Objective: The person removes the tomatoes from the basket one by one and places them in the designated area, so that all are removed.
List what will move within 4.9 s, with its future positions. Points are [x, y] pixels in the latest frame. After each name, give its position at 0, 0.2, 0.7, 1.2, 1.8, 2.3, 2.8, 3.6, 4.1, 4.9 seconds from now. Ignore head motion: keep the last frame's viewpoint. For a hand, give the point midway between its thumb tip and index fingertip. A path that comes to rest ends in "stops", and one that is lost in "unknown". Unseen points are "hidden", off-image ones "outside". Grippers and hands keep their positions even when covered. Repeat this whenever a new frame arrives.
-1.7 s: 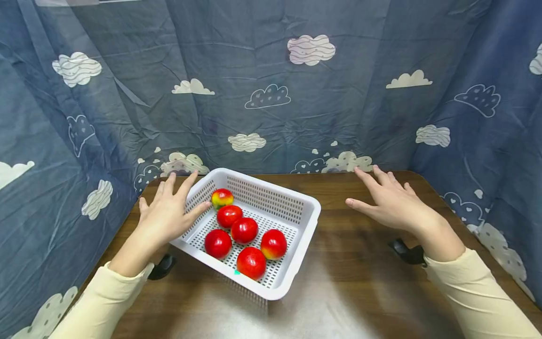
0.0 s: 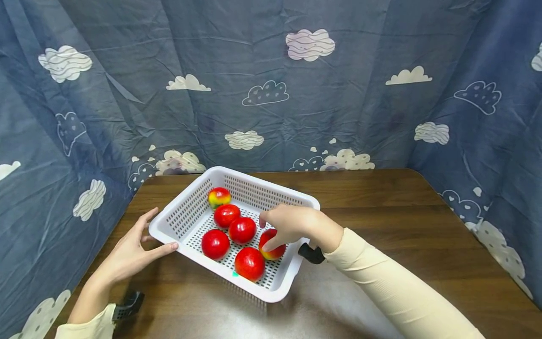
red and yellow tomato: [272, 245] [271, 245] [267, 241] [269, 239] [269, 238] [270, 237] [272, 227] [280, 208] [293, 188] [313, 176]
right hand: [272, 239] [269, 243] [269, 245] [273, 240] [275, 237] [275, 238] [279, 225] [287, 208] [303, 188] [320, 177]

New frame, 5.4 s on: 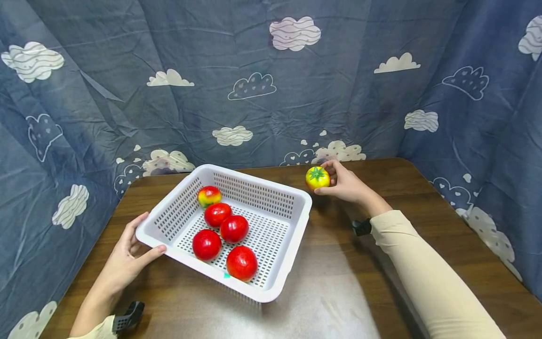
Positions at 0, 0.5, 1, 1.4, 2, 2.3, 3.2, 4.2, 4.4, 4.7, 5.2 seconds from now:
red and yellow tomato: [318, 179] [321, 189] stops
right hand: [325, 179] [329, 188] [328, 191] [328, 191] [327, 190] [326, 190] [330, 187] [308, 166] [298, 168] [285, 173] [268, 185]

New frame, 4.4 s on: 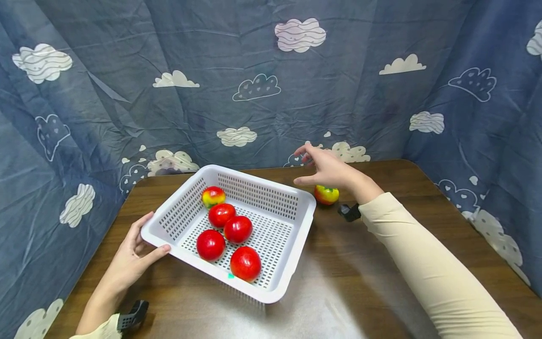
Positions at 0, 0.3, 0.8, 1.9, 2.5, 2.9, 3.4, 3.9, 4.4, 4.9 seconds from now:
red and yellow tomato: [238, 229] [238, 229] [238, 229] [237, 229] [236, 227] [235, 226] [236, 226] [238, 224] [243, 218] [249, 211]
right hand: [302, 169] [289, 174] [272, 186] [249, 224] [245, 227] [242, 226] [242, 226] [245, 225] [249, 219] [256, 212]

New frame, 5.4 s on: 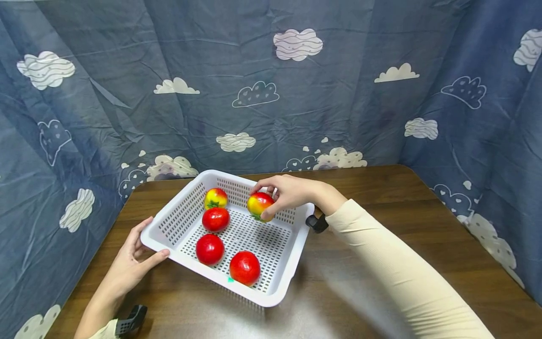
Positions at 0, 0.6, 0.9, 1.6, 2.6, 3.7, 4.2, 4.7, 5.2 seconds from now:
red and yellow tomato: [261, 205] [274, 191] [276, 188] [287, 183] [311, 177] [346, 178] [353, 185] [351, 191] [350, 192]
right hand: [265, 205] [279, 189] [283, 188] [293, 183] [317, 176] [352, 173] [359, 182] [357, 187] [356, 188]

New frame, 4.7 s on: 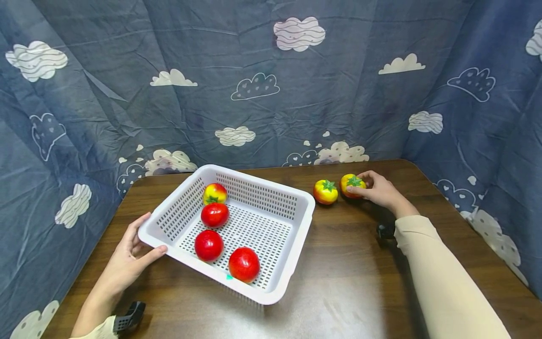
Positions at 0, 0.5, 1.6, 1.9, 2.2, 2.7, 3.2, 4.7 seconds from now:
right hand: [359, 183] [358, 184] [356, 187] [356, 187] [357, 186] [359, 184] [354, 167] [259, 227]

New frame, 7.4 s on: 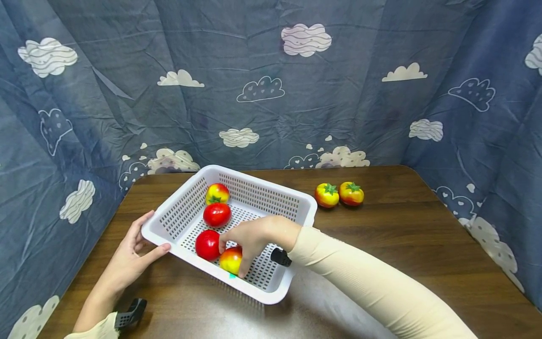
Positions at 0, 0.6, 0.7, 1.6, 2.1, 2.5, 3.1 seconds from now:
red and yellow tomato: [234, 262] [240, 242] [241, 239] [262, 208] [275, 198] [284, 191] [302, 185]
right hand: [241, 263] [246, 243] [249, 239] [267, 207] [282, 197] [289, 191] [307, 184]

